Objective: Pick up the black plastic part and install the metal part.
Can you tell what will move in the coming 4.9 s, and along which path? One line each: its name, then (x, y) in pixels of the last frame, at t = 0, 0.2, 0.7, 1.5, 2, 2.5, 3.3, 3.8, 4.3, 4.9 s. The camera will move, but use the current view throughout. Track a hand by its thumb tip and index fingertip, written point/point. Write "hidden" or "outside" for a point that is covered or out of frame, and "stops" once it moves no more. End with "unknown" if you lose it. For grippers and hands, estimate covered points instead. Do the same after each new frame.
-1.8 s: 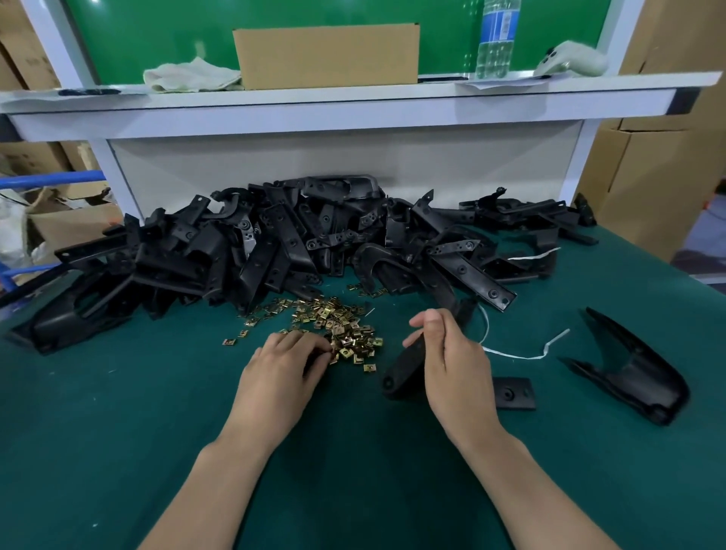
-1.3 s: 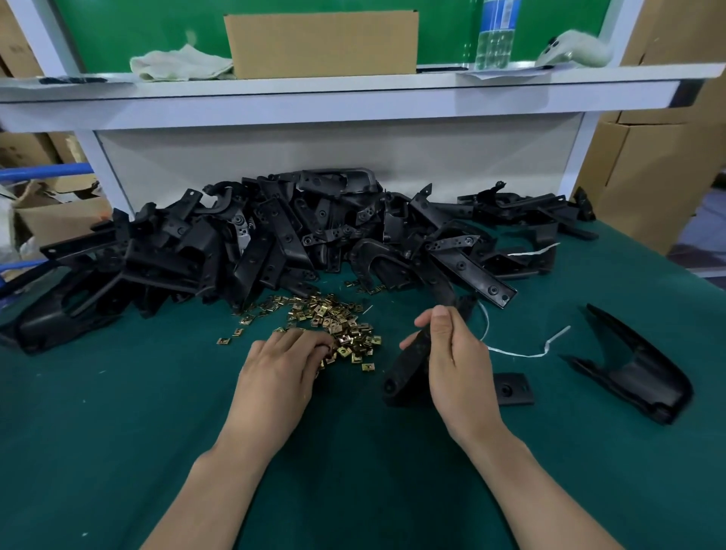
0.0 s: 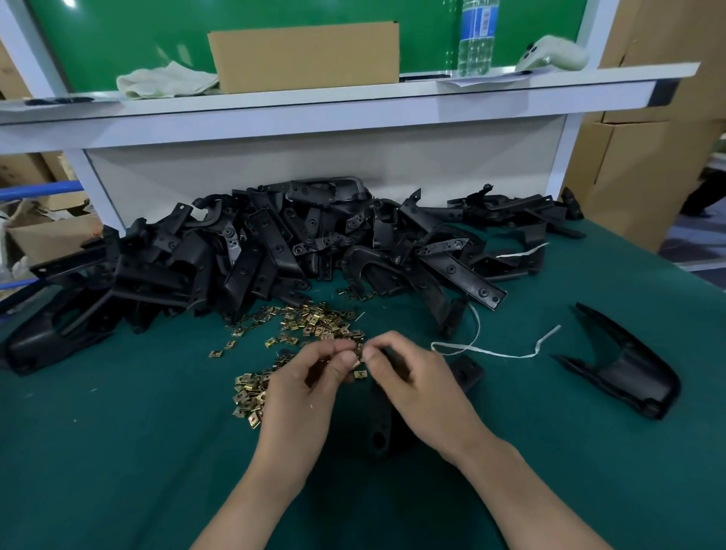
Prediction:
black plastic bracket: (397, 417) (394, 418) (391, 418) (394, 409) (389, 417) (394, 401) (384, 390) (407, 370) (388, 391) (385, 416)
small brass clip: (358, 357) (355, 354) (357, 356) (369, 345) (360, 357) (369, 343) hidden hidden hidden (352, 355)
left hand: (350, 354)/(357, 347) (345, 356)/(355, 338) (350, 358)/(353, 335) (327, 348)/(336, 336) (353, 362)/(366, 347) (342, 356)/(351, 344) (337, 345)/(350, 366) (373, 373)/(381, 392) (348, 348)/(361, 370) (342, 346)/(356, 354)
right hand: (365, 351)/(360, 355) (359, 357)/(353, 363) (363, 354)/(358, 362) (369, 350)/(370, 362) (361, 355)/(353, 360) (378, 338)/(371, 348) (393, 330)/(370, 336) (425, 314)/(403, 328) (397, 328)/(376, 344) (358, 361)/(356, 357)

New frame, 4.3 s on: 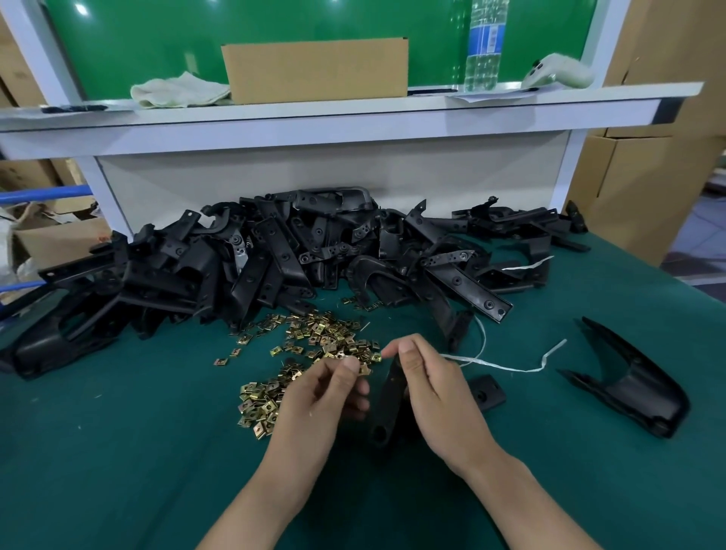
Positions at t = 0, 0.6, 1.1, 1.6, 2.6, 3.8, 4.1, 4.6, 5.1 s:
black plastic bracket: (396, 404) (393, 429) (392, 425) (392, 426) (398, 434) (402, 417) (404, 414) (399, 382) (370, 373)
small brass clip: hidden (360, 367) (363, 364) (364, 363) (363, 367) (383, 385) (387, 383) (387, 364) (360, 354)
left hand: (356, 360)/(369, 381) (350, 358)/(363, 366) (355, 368)/(366, 352) (361, 375)/(372, 357) (357, 377)/(369, 354) (379, 394)/(390, 379) (380, 391)/(390, 375) (404, 395)/(388, 343) (361, 379)/(358, 338)
right hand: (405, 340)/(383, 356) (366, 373)/(364, 368) (370, 368)/(364, 368) (369, 366)/(364, 367) (369, 369)/(362, 368) (401, 343)/(379, 346) (413, 345)/(391, 334) (416, 342)/(404, 333) (375, 384)/(363, 332)

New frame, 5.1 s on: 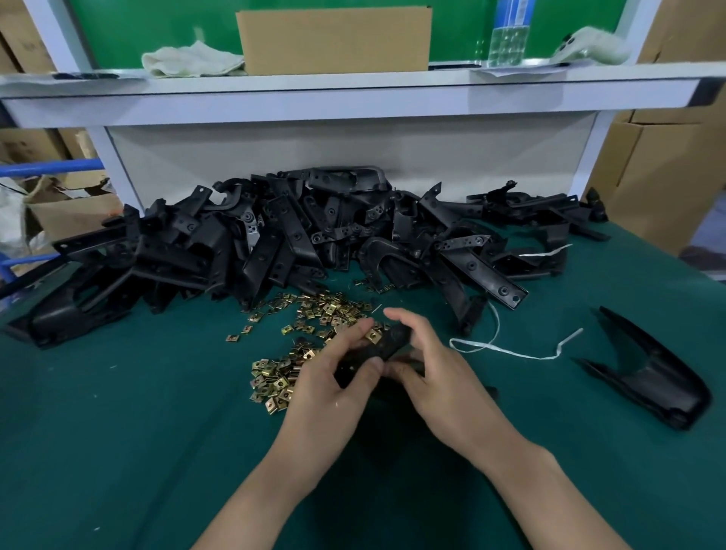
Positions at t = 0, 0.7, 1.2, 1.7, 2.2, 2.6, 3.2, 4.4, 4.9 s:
small brass clip: (374, 335) (375, 338) (375, 339) (375, 340) (377, 342) (377, 343) (377, 342) (380, 348) (382, 352)
left hand: (374, 360)/(373, 318) (378, 362)/(379, 322) (377, 362)/(377, 323) (378, 362)/(377, 322) (377, 363)/(380, 327) (377, 363)/(379, 327) (380, 361)/(379, 333) (383, 362)/(385, 339) (384, 363)/(388, 342)
right hand: (388, 365)/(378, 312) (382, 363)/(379, 331) stops

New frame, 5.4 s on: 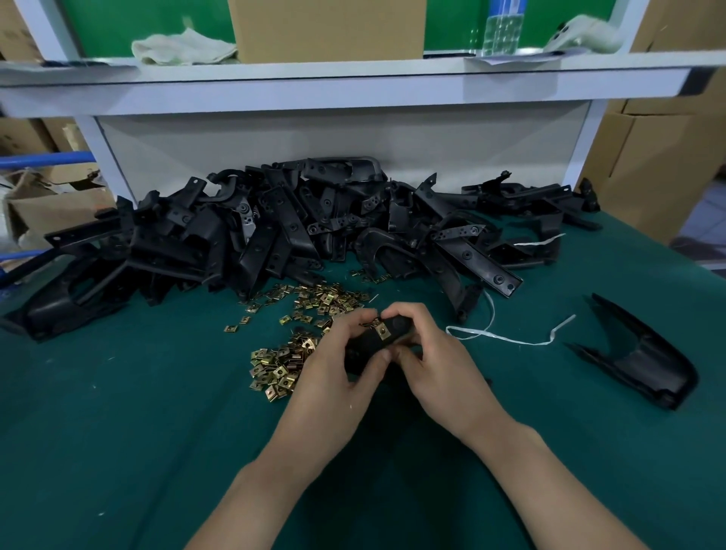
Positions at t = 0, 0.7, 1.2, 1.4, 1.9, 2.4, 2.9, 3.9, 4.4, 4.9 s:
black plastic bracket: (380, 342) (380, 343) (383, 341) (384, 340) (396, 346) stops
small brass clip: (382, 330) (380, 331) (384, 328) (393, 323) (407, 321) (408, 322) (410, 318) (411, 317) (406, 322) (407, 324)
small brass clip: hidden hidden hidden hidden hidden hidden hidden (314, 318) (327, 317) (342, 323)
left hand: (386, 353)/(383, 317) (373, 351)/(377, 320) (376, 345)/(382, 318) (368, 343)/(351, 302) (332, 354)/(323, 331) (328, 351)/(326, 347) (320, 336)/(311, 343) (307, 319)/(313, 319) (321, 317)/(324, 315) (336, 323)/(343, 318)
right hand: (391, 346)/(380, 314) (392, 339)/(379, 322) (404, 344)/(381, 321) (407, 340)/(391, 313) (405, 330)/(404, 318) (415, 337)/(407, 322) (411, 329)/(409, 317) (410, 326)/(408, 315) (405, 327)/(404, 317) (421, 332)/(403, 316)

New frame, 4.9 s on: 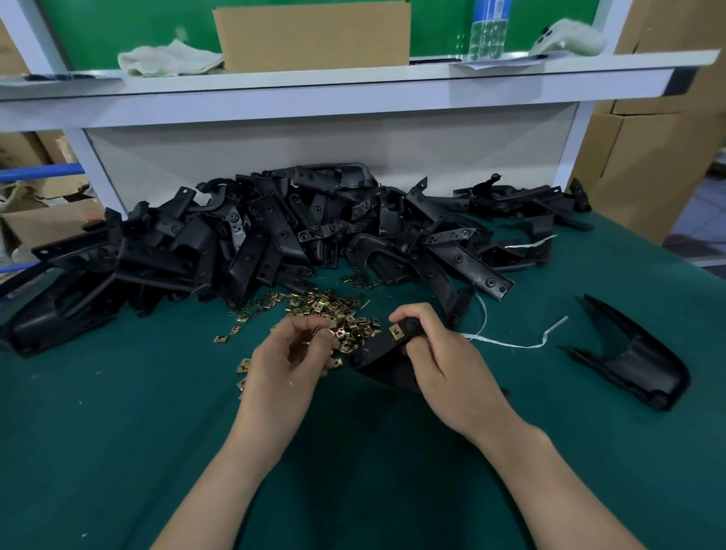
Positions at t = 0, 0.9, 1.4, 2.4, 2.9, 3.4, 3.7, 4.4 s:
small brass clip: (330, 331) (341, 331) (343, 332) (340, 337) (356, 345) (362, 351) (366, 346) (364, 340)
left hand: (324, 331)/(331, 326) (339, 339)/(348, 315) (334, 335)/(351, 313) (328, 335)/(347, 325) (345, 344)/(355, 331) (353, 346)/(365, 337) (373, 358)/(375, 330) (358, 342)/(366, 327)

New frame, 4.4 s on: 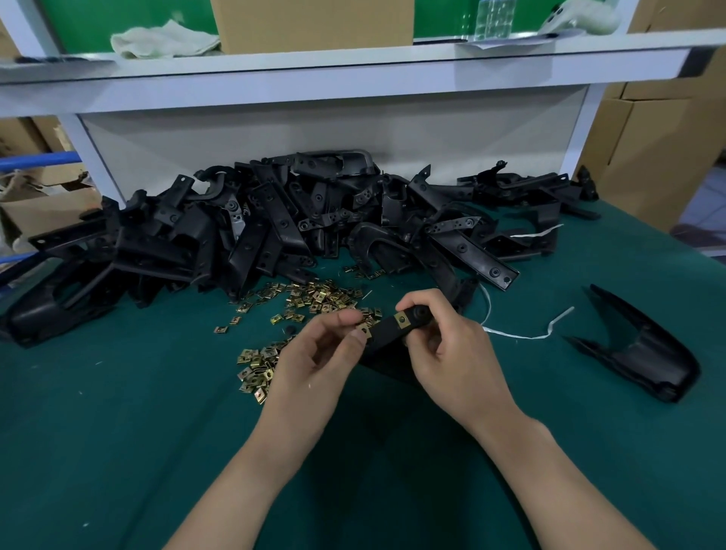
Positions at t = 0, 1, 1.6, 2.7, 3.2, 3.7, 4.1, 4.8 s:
black plastic bracket: (389, 342) (391, 335) (390, 337) (390, 338) (391, 340) (391, 337) (392, 337) (347, 379)
small brass clip: (403, 320) (406, 315) (405, 317) (405, 316) (405, 319) (405, 315) (406, 315) (410, 300)
small brass clip: (365, 331) (368, 327) (368, 331) (369, 335) (370, 341) (369, 334) (370, 337) (376, 319)
left hand: (360, 332)/(368, 318) (381, 345)/(370, 306) (384, 350)/(374, 321) (384, 351)/(371, 328) (382, 354)/(368, 336) (383, 351)/(373, 326) (381, 350)/(370, 328) (353, 324)/(352, 302)
right hand: (415, 335)/(399, 310) (418, 330)/(403, 303) (417, 332)/(402, 303) (418, 330)/(402, 302) (418, 333)/(400, 306) (418, 329)/(402, 304) (417, 330)/(401, 303) (352, 350)/(346, 318)

